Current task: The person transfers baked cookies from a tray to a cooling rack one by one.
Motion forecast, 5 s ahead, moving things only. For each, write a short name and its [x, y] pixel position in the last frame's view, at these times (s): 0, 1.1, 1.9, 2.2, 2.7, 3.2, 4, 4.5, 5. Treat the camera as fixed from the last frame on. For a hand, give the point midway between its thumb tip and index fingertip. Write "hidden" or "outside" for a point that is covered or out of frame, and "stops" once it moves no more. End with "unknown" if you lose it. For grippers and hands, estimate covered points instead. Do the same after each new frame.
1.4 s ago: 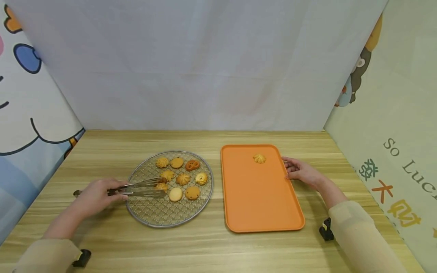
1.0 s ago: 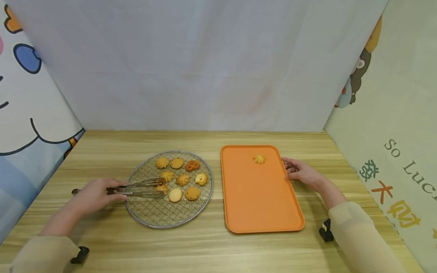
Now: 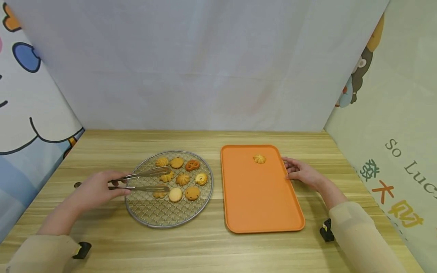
metal tongs: [131, 182] [156, 157] [194, 139] [208, 137] [225, 139] [231, 146] [235, 154] stops
left hand: [135, 180] [159, 157] [195, 139] [207, 137] [223, 139] [231, 146] [233, 153] stops

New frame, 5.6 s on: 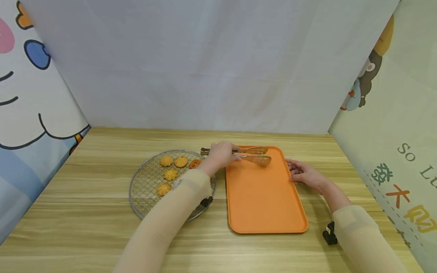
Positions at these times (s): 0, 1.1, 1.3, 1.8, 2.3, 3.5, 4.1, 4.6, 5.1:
metal tongs: [239, 154] [226, 138] [223, 136] [211, 135] [191, 135] [131, 154] [116, 166] [117, 175] [118, 177]
golden swirl cookie: [262, 158] [254, 140] [251, 138] [243, 135] [228, 131] [170, 141] [155, 155] [154, 168] [154, 172]
left hand: [238, 153] [227, 139] [223, 137] [212, 135] [192, 135] [137, 153] [124, 165] [125, 172] [125, 175]

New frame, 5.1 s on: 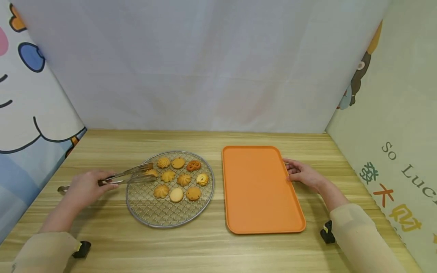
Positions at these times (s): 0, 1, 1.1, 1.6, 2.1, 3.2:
metal tongs: [115, 179] [116, 173] [115, 171] [117, 160] [124, 149] [134, 151]
left hand: [122, 177] [124, 171] [124, 169] [125, 158] [129, 148] [139, 150]
right hand: [277, 166] [283, 174] stops

